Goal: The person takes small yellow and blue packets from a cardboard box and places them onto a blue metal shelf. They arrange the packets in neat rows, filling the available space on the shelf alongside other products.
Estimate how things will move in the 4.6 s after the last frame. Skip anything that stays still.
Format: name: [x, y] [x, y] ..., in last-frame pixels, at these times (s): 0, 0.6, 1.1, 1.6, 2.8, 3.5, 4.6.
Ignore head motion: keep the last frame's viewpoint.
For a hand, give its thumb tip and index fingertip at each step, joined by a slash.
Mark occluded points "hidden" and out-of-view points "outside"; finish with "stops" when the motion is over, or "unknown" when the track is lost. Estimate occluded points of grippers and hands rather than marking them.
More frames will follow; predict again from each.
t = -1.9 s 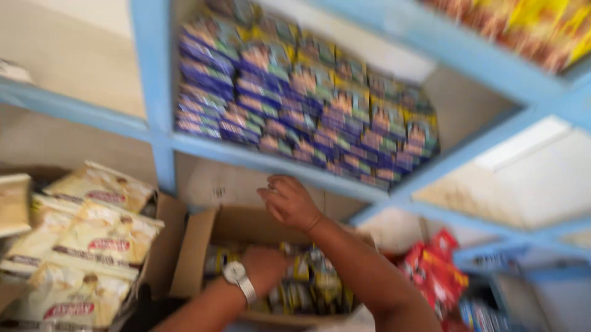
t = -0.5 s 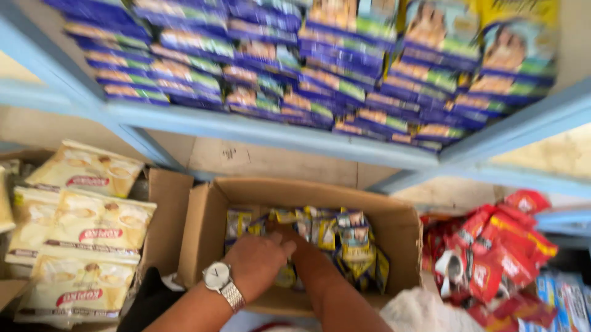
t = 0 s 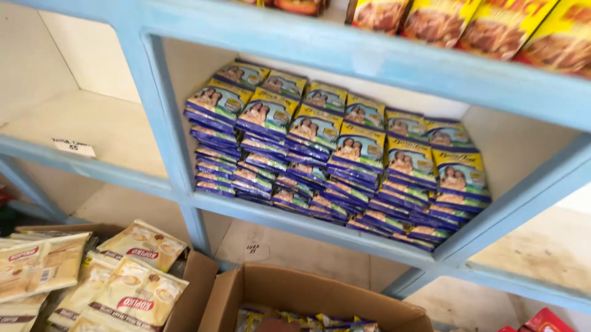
yellow and blue Birch Tree twin packet: hidden outside outside outside outside [341, 318] outside

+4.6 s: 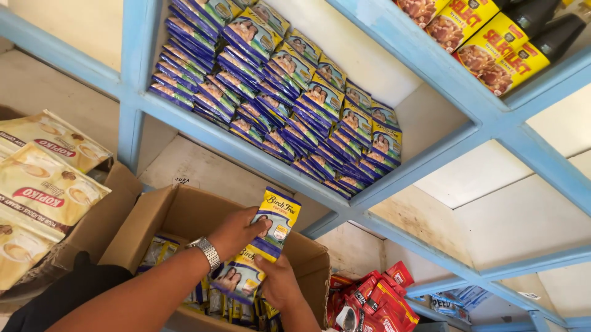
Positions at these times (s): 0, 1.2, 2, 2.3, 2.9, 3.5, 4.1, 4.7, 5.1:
yellow and blue Birch Tree twin packet: [260, 246] [294, 252] [308, 245] [294, 241] [301, 251] [263, 272] [249, 264] [268, 253] [269, 256]
left hand: [269, 220]/[267, 221] [281, 253]/[284, 238] [278, 255]/[288, 231] [287, 286]/[304, 249] [284, 321]/[298, 282] [261, 251]/[260, 252] [249, 236]/[246, 241] [256, 252]/[260, 248] [256, 253]/[259, 251]
right hand: [255, 257]/[254, 243] [323, 240]/[308, 228] [328, 241]/[308, 227] [313, 248]/[282, 230] [321, 242]/[293, 229] [281, 252]/[276, 254] [243, 279]/[243, 259] [274, 259]/[272, 248] [280, 265]/[281, 249]

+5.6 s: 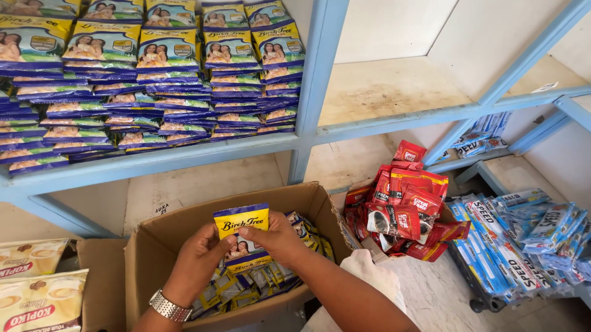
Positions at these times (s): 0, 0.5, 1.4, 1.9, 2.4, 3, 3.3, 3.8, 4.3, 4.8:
yellow and blue Birch Tree twin packet: [244, 240] [248, 244] [208, 243] [192, 237] [215, 237] [242, 233] [239, 238] [252, 219] [244, 203] [248, 181]
left hand: [232, 240]/[235, 233] [239, 247]/[242, 236] [179, 218]/[184, 217] [148, 215]/[150, 209] [199, 220]/[202, 220] [231, 241]/[234, 225] [233, 237]/[234, 233] [242, 248]/[245, 238] [234, 233]/[235, 221] [233, 218]/[227, 189]
right hand: [242, 232]/[237, 226] [248, 222]/[248, 229] [241, 271]/[233, 264] [238, 266]/[235, 264] [239, 275]/[224, 260] [249, 229]/[242, 220] [253, 227]/[245, 216] [266, 206]/[260, 198] [264, 203]/[258, 190] [269, 176]/[265, 173]

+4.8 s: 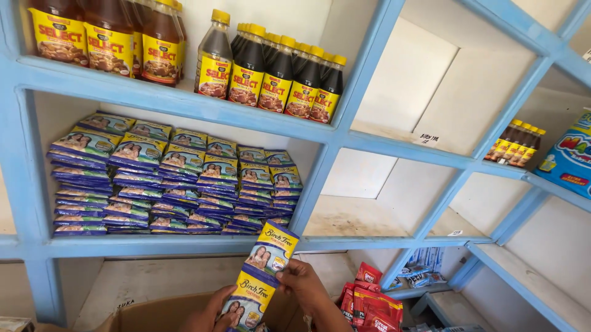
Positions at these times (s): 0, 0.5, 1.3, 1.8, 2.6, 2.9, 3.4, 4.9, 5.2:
yellow and blue Birch Tree twin packet: [260, 275] [253, 225] [259, 164] [254, 162] [266, 170] [272, 167] [277, 174] stops
left hand: [232, 313]/[230, 284] [236, 268]/[238, 246] [256, 184]/[256, 173] [258, 189]/[262, 186] [201, 319]/[206, 315] [202, 326]/[209, 320] [178, 300]/[186, 292] outside unknown
right hand: [277, 273]/[274, 270] [271, 220]/[268, 219] [273, 151]/[275, 148] [256, 163]/[252, 156] [261, 173]/[262, 169] [262, 174]/[264, 168] [223, 208]/[220, 197] unknown

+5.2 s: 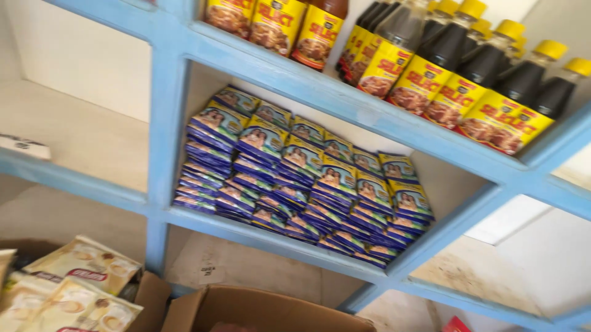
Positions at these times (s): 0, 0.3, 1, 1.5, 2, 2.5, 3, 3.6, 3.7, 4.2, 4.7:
yellow and blue Birch Tree twin packet: hidden hidden [324, 330] outside outside outside outside outside outside outside outside

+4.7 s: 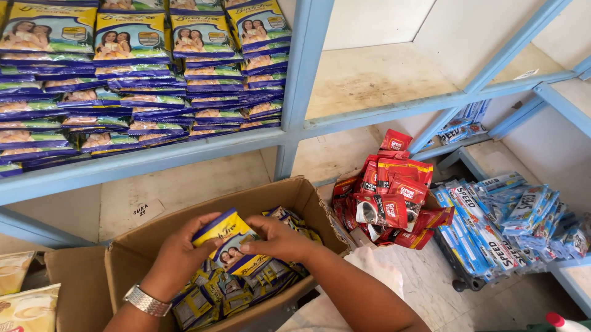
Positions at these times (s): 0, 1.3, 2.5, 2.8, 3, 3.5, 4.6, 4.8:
yellow and blue Birch Tree twin packet: [233, 245] [247, 256] [246, 257] [248, 244] [250, 247] [244, 243] [252, 238] [254, 239]
left hand: [221, 241]/[220, 216] [233, 242]/[232, 236] [218, 235]/[215, 234] [207, 231]/[212, 229] [216, 237]/[220, 228] [218, 236]/[216, 237] [234, 242]/[236, 245] [235, 243]/[238, 245]
right hand: [244, 248]/[235, 233] [251, 227]/[248, 229] [239, 254]/[232, 241] [243, 248]/[238, 237] [245, 245]/[240, 233] [252, 226]/[249, 229] [290, 194]/[262, 196] [279, 202]/[254, 204]

